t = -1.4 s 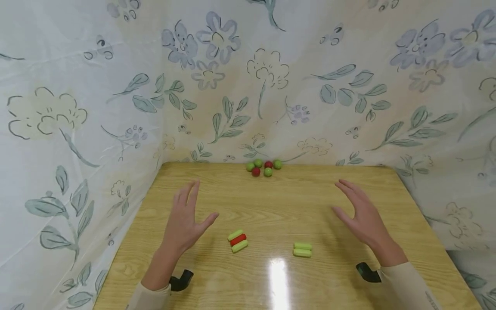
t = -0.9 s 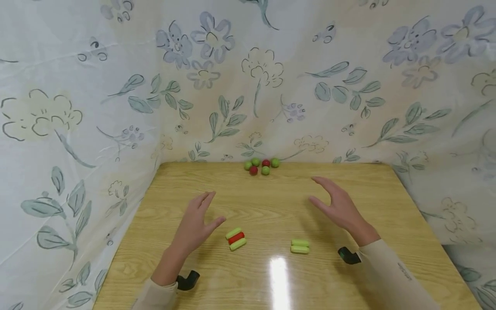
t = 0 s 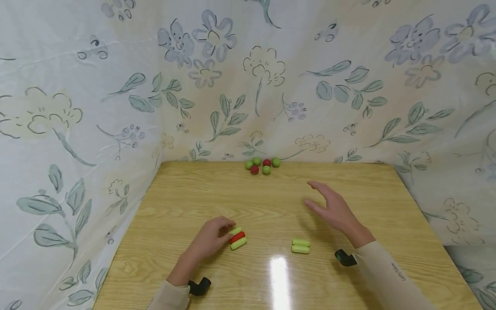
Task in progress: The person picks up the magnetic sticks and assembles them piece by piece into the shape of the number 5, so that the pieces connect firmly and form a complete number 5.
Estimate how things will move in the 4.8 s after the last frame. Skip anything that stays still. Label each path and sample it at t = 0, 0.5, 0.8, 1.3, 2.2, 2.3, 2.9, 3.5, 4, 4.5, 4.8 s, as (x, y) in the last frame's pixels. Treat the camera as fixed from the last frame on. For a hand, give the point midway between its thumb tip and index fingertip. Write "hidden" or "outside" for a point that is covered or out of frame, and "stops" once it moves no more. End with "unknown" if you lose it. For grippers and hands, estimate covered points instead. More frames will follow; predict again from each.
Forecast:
light green magnetic stick: (234, 232) (234, 230) (235, 229) (245, 211) (259, 205) stops
left hand: (236, 231) (235, 232) (236, 230) (246, 212) (261, 205) stops
right hand: (309, 192) (308, 192) (307, 192) (304, 193) (298, 194) (298, 194) (295, 184) (288, 174) (281, 169) (276, 168) (275, 168)

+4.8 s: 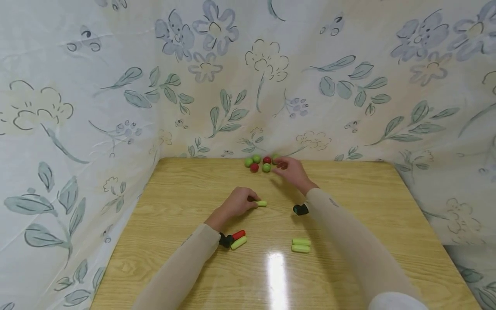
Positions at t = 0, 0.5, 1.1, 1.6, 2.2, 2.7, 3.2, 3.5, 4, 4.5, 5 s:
light green magnetic stick: (260, 203) (261, 203) (260, 203) (260, 203) (261, 204) (261, 203) (260, 197) (259, 192) (263, 187) (266, 189) (268, 192)
green magnetic ball: (266, 168) (266, 168) (266, 168) (266, 168) (267, 168) (271, 169) (276, 172) (278, 175) (280, 182) (279, 188) (278, 192)
left hand: (261, 204) (261, 204) (261, 204) (261, 204) (261, 204) (262, 204) (261, 197) (260, 193) (262, 188) (265, 189) (268, 192)
right hand: (275, 166) (271, 167) (269, 167) (267, 167) (268, 168) (272, 168) (278, 172) (280, 175) (283, 182) (281, 189) (280, 192)

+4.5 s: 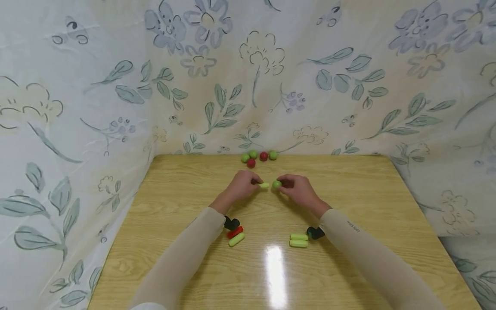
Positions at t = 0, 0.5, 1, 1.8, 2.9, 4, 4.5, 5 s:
red magnetic ball: (251, 163) (251, 163) (251, 163) (251, 163) (252, 163) (250, 169) (250, 172) (251, 176)
left hand: (263, 186) (265, 188) (265, 188) (262, 186) (254, 165) (254, 167) (253, 171) (253, 176)

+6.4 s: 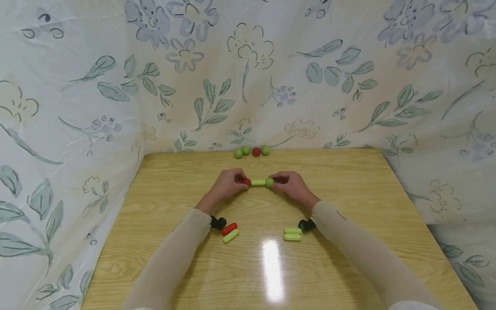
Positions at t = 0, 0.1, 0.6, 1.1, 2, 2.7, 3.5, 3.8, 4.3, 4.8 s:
right hand: (271, 182) (271, 182) (271, 182) (271, 182) (288, 185) (294, 209) (296, 228) (295, 232) (293, 229) (292, 224)

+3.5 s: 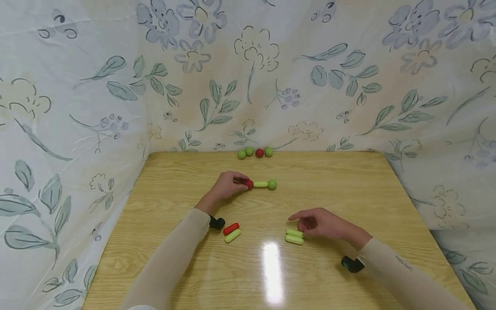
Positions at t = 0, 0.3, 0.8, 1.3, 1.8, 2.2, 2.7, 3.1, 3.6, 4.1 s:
light green magnetic stick: (295, 233) (295, 234) (294, 228) (292, 224) (290, 212) (280, 203) (270, 197) (266, 195) (260, 195) (256, 195)
right hand: (298, 229) (297, 233) (295, 230) (294, 225) (292, 214) (283, 205) (273, 198) (268, 196) (263, 196) (258, 195)

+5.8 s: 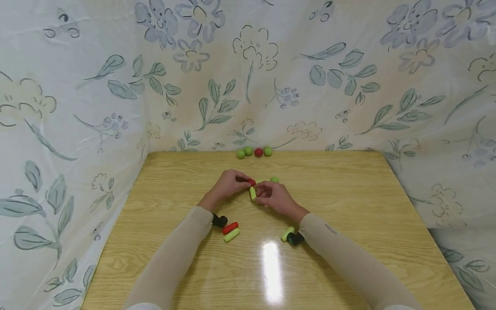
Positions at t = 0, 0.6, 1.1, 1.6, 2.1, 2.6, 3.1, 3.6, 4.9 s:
right hand: (255, 195) (255, 194) (255, 195) (259, 189) (270, 170) (276, 161) (274, 154) (272, 151) (269, 149)

